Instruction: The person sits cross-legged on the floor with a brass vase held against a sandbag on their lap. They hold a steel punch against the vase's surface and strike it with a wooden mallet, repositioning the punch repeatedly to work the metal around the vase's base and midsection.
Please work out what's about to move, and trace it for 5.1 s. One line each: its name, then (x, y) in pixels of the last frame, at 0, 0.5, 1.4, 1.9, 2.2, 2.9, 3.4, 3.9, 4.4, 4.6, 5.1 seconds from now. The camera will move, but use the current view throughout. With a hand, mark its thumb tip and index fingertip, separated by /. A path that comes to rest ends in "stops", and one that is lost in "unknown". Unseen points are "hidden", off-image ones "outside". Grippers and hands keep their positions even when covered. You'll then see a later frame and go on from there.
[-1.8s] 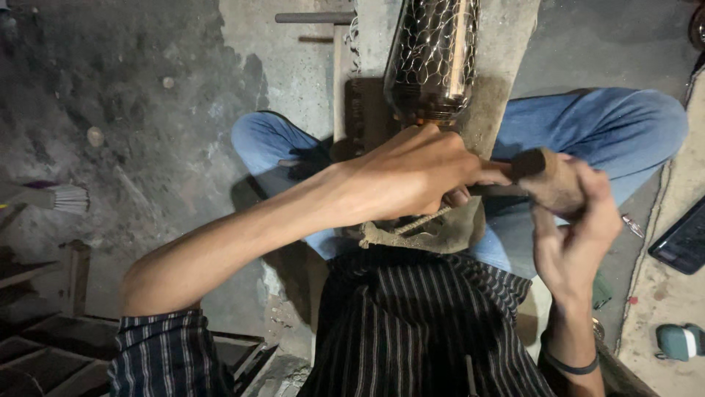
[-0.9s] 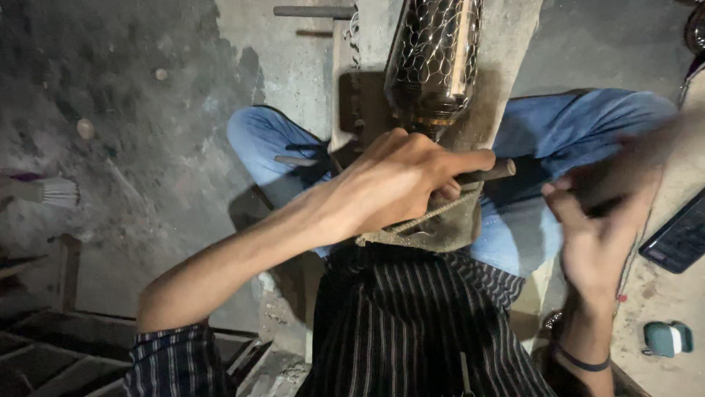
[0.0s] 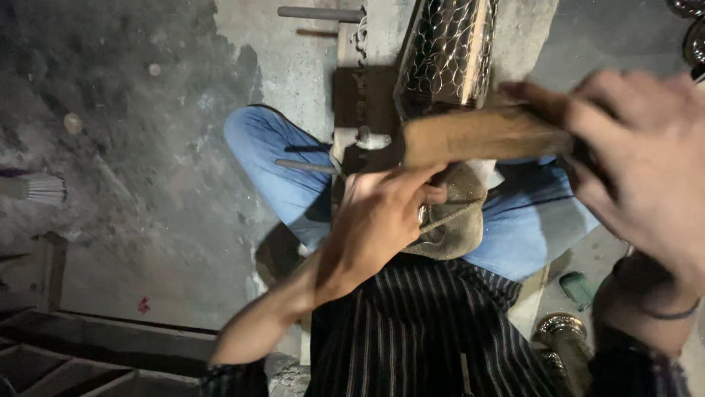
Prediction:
wooden mallet: (501, 135) (481, 101) (600, 144) (648, 178) (567, 196) (605, 204) (635, 218) (629, 195) (524, 140) (480, 134) (425, 97)
steel punch: (436, 182) (415, 184) (467, 175) (467, 189) (479, 200) (483, 200) (476, 206) (471, 188) (438, 178) (428, 172) (387, 166)
left hand: (422, 195)/(441, 159) (414, 193)/(414, 188) (443, 192)/(473, 162) (449, 207)/(473, 178) (445, 206)/(492, 183) (452, 202)/(501, 180) (445, 199)/(501, 188) (438, 199)/(482, 172) (419, 189)/(429, 183) (412, 188)/(424, 164) (386, 183)/(388, 182)
right hand: (566, 159)/(539, 101) (556, 134)/(520, 63) (554, 172)/(607, 138) (567, 188)/(648, 147) (542, 212)/(594, 189) (527, 217)/(589, 192) (548, 216)/(638, 187) (557, 193)/(605, 174) (571, 192)/(554, 119) (552, 173)/(497, 89) (510, 133)/(453, 62)

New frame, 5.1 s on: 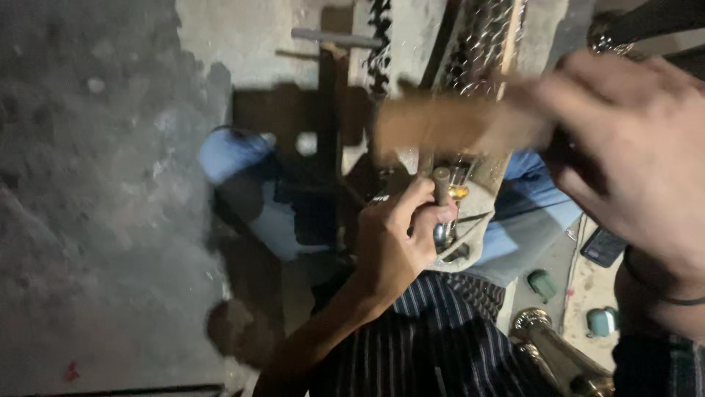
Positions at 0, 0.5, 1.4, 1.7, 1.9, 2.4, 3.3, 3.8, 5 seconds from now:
wooden mallet: (474, 125) (538, 101) (570, 209) (580, 233) (612, 210) (606, 180) (551, 172) (532, 109) (560, 122)
steel punch: (442, 190) (454, 197) (497, 219) (488, 214) (474, 177) (495, 206) (474, 201) (445, 183) (455, 192)
left hand: (442, 206)/(444, 205) (442, 210)/(456, 193) (464, 225)/(502, 211) (464, 218)/(510, 204) (471, 200)/(487, 176) (460, 208)/(501, 192) (446, 208)/(472, 188) (432, 198)/(439, 190) (442, 200)/(448, 193)
right hand: (554, 157)/(510, 95) (549, 158)/(556, 79) (597, 236)/(612, 195) (584, 255)/(603, 203) (571, 225)/(612, 192) (583, 203)/(641, 161) (586, 206)/(574, 118) (597, 171)/(570, 66) (589, 176)/(601, 79)

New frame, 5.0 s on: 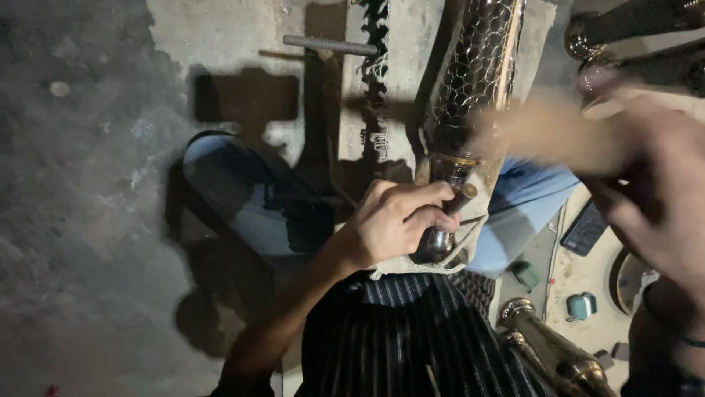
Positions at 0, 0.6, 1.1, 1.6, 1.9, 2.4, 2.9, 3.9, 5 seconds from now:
wooden mallet: (556, 135) (569, 217) (634, 190) (563, 198) (635, 183) (527, 190) (527, 195) (486, 103) (441, 268)
steel punch: (457, 203) (473, 225) (474, 205) (470, 211) (462, 212) (453, 215) (438, 205) (399, 186) (386, 162)
left hand: (445, 211)/(450, 204) (442, 224)/(480, 213) (450, 208)/(483, 204) (441, 206)/(472, 205) (442, 208)/(469, 201) (438, 214)/(456, 206) (435, 213)/(446, 209) (415, 198)/(410, 195) (401, 173)/(390, 164)
right hand: (584, 186)/(597, 95) (598, 240)/(594, 176) (574, 221)/(596, 197) (603, 231)/(607, 176) (607, 189)/(603, 182) (609, 228)/(567, 165) (612, 229)/(578, 182) (532, 118)/(467, 72) (480, 292)/(481, 256)

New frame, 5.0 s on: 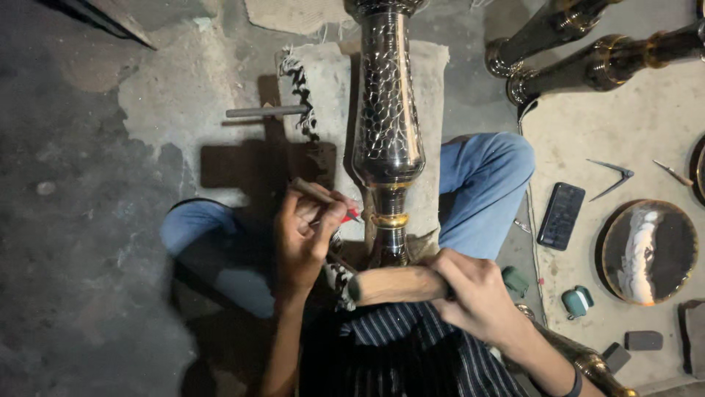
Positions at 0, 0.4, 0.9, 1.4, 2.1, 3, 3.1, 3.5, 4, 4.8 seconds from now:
wooden mallet: (402, 286) (473, 215) (510, 162) (450, 173) (503, 169) (501, 171) (513, 157) (490, 179) (443, 198) (420, 148)
steel punch: (325, 198) (332, 223) (370, 223) (381, 228) (389, 233) (379, 218) (382, 217) (386, 233) (378, 238) (361, 215)
left hand: (339, 206)/(330, 200) (349, 240)/(338, 228) (379, 236)/(380, 226) (381, 234)/(385, 228) (378, 240)/(389, 237) (379, 229)/(387, 217) (383, 234)/(393, 221) (380, 237)/(392, 224) (376, 238)/(389, 227) (366, 233)/(368, 240)
right hand: (443, 302)/(434, 267) (452, 243)/(467, 220) (472, 182)/(489, 166) (502, 194)/(464, 136) (491, 192)/(494, 123) (463, 182)/(482, 170) (474, 180)/(492, 165) (517, 211)/(511, 178) (504, 204)/(481, 177) (432, 162)/(459, 137)

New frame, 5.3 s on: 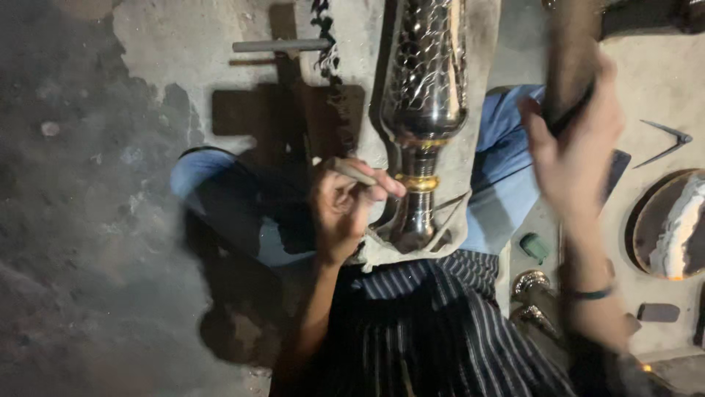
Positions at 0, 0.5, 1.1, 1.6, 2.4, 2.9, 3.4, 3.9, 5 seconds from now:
wooden mallet: (571, 61) hidden hidden hidden hidden hidden (594, 131) (461, 97) (447, 80)
steel punch: (361, 176) (356, 171) (358, 167) (356, 167) (349, 163) (367, 183) (386, 176) (382, 179) (364, 172)
left hand: (379, 188)/(373, 176) (380, 183)/(363, 167) (379, 179)/(360, 161) (378, 180)/(359, 160) (372, 174)/(355, 158) (390, 196)/(383, 184) (392, 193)/(393, 197) (392, 193)/(394, 196) (386, 182)/(379, 179)
right hand: (519, 109)/(571, 53) (664, 143)/(688, 135) (634, 136)/(653, 138) (635, 137)/(652, 136) (580, 128)/(582, 120) (432, 192)/(426, 171) (567, 145)/(573, 136) (498, 130)/(458, 93) (500, 97)/(422, 83)

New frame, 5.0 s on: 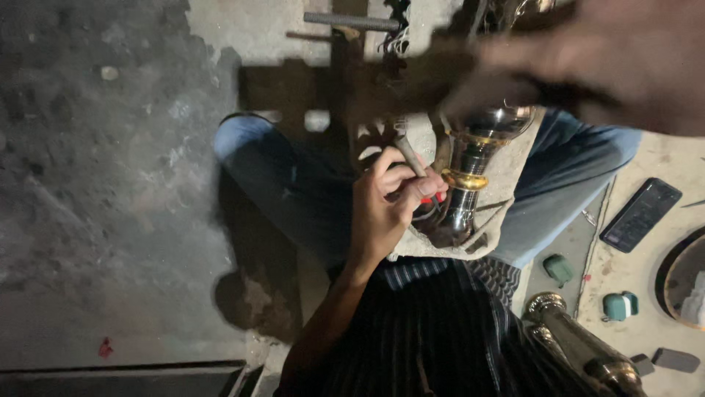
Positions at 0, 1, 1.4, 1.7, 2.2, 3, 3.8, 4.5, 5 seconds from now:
wooden mallet: (518, 83) (644, 153) (629, 153) (609, 180) (624, 175) (657, 147) (648, 160) (611, 136) (577, 151)
steel punch: (414, 163) (505, 191) (522, 197) (530, 199) (528, 181) (555, 179) (550, 170) (532, 167) (519, 190)
left hand: (435, 176)/(427, 172) (500, 208)/(513, 184) (500, 206)/(524, 193) (506, 206)/(529, 196) (504, 197)/(529, 175) (554, 191)/(589, 167) (523, 176)/(567, 151) (487, 192)/(539, 154) (498, 200)/(514, 185)
right hand: (571, 108)/(490, 82) (581, 191)/(614, 178) (612, 189)/(665, 163) (628, 207)/(669, 163) (638, 205)/(664, 151) (603, 185)/(645, 182) (580, 181)/(614, 168) (602, 168)/(658, 123) (613, 179)/(607, 124)

